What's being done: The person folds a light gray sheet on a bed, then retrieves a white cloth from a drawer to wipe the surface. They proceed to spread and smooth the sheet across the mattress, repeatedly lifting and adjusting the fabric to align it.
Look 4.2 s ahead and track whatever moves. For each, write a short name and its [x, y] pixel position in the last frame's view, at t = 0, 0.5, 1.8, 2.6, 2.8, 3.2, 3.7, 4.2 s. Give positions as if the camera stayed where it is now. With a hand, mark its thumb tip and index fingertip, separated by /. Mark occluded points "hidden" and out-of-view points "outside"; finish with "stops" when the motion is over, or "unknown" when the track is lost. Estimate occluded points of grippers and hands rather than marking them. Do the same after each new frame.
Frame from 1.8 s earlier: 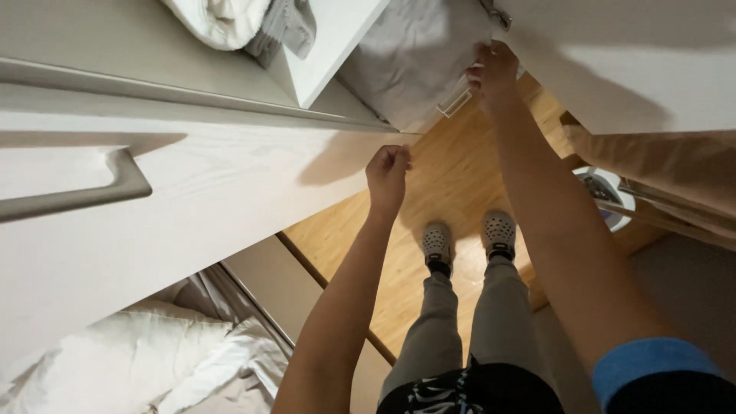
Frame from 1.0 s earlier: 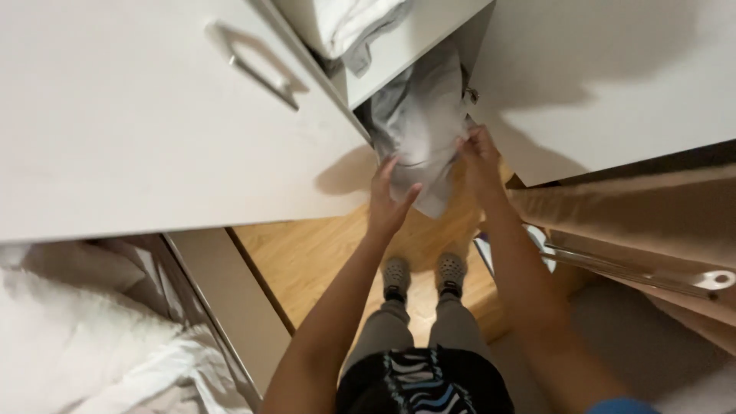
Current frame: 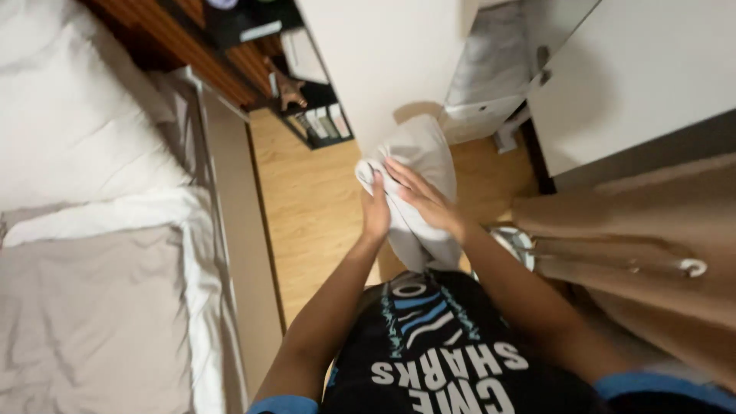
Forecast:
light gray sheet: [416, 193] [285, 274] [136, 332] outside outside outside outside outside
left hand: [380, 165]/[380, 167] [215, 267]/[251, 258] [168, 391]/[126, 398] outside outside outside outside outside
right hand: [399, 191]/[387, 164] [274, 291]/[265, 244] [88, 291]/[105, 289] [8, 401]/[25, 392] [12, 380]/[25, 377] [122, 399]/[123, 390] [116, 395]/[121, 382] [126, 373]/[117, 343]

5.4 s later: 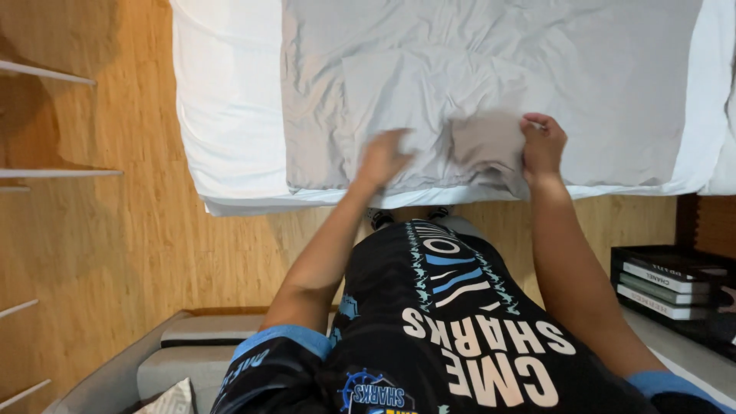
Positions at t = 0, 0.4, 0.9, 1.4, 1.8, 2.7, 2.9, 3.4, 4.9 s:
light gray sheet: [435, 121] [448, 117] [484, 117] [482, 120] [493, 108] [457, 45] [436, 72] [435, 70] [456, 91]
left hand: [412, 159]/[407, 128] [468, 142]/[478, 119] [487, 76]/[491, 60] [394, 106]/[393, 98] [356, 105]/[354, 98] [279, 3]/outside [336, 86]/[308, 83] [349, 141]/[344, 152] [467, 156]/[459, 145]
right hand: [522, 120]/[527, 113] [502, 112]/[503, 98] [518, 116]/[551, 98] [556, 97]/[557, 109] [599, 39]/[593, 59] unknown

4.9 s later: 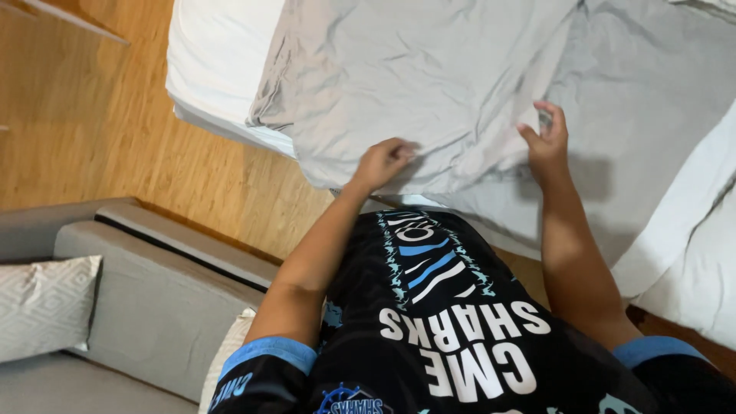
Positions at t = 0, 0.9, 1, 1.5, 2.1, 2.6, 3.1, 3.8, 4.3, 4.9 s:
light gray sheet: [425, 92] [405, 89] [399, 80] [327, 79] [291, 81] [279, 50] [179, 3] [197, 15] [227, 21] [230, 23]
left hand: [411, 161]/[409, 147] [423, 100]/[422, 103] [405, 83]/[394, 102] [305, 1]/outside outside outside outside outside outside outside
right hand: [518, 123]/[534, 104] [437, 102]/[452, 70] [422, 92]/[442, 56] [289, 3]/outside outside [321, 36]/[322, 26] [229, 1]/outside [302, 81]/[331, 89] [288, 49]/[330, 50] [328, 6]/[333, 19]

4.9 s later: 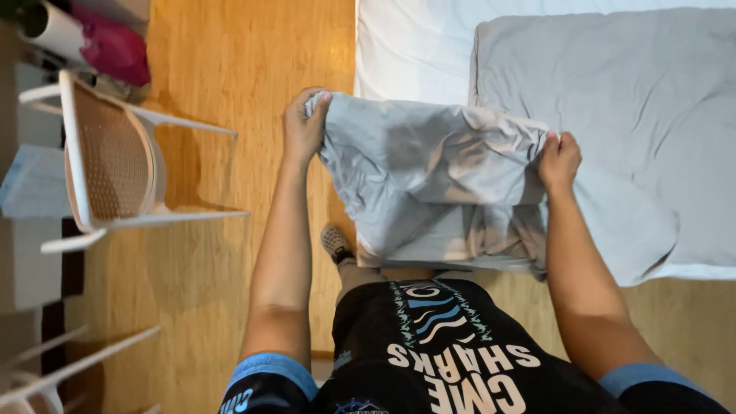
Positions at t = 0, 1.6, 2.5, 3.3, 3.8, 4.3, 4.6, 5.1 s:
light gray sheet: [460, 184] [413, 125] [481, 31] [504, 14] [511, 28] [512, 18] [502, 3] outside
left hand: [327, 95]/[329, 89] [337, 75]/[342, 61] outside outside outside outside outside outside
right hand: [548, 137]/[552, 144] outside outside unknown

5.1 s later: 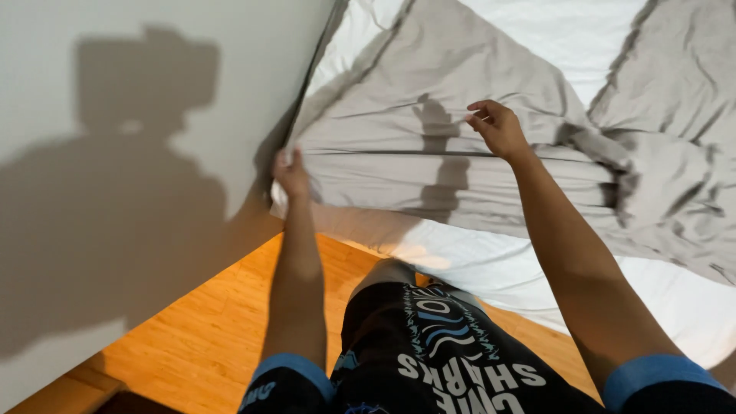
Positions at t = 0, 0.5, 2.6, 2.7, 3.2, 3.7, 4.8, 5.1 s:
light gray sheet: [495, 155] [515, 159] [515, 159] [515, 159] [506, 150] [524, 164] [511, 177] [523, 173]
left hand: [302, 147]/[294, 148] [432, 211]/[433, 205] [650, 140]/[659, 105] [615, 172]/[621, 160] [498, 203]/[487, 210] [506, 209]/[483, 205] [555, 284]/[554, 273] [541, 254]/[540, 253]
right hand: [468, 119]/[469, 111] [546, 180]/[551, 173] unknown

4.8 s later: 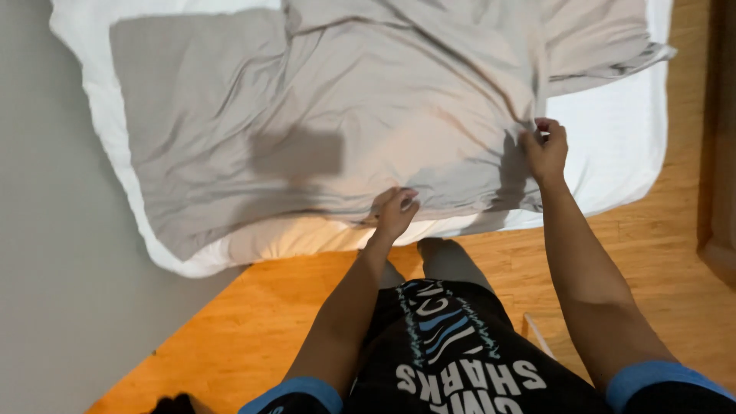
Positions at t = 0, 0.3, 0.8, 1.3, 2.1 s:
left hand: [419, 205]/[417, 193] [378, 190]/[380, 188] [288, 199]/[290, 199] [283, 212]/[286, 208] [172, 146]/[171, 143]
right hand: [523, 133]/[536, 125] [439, 158]/[439, 149] [332, 195]/[333, 190] [302, 188]/[303, 188] [230, 145]/[236, 145]

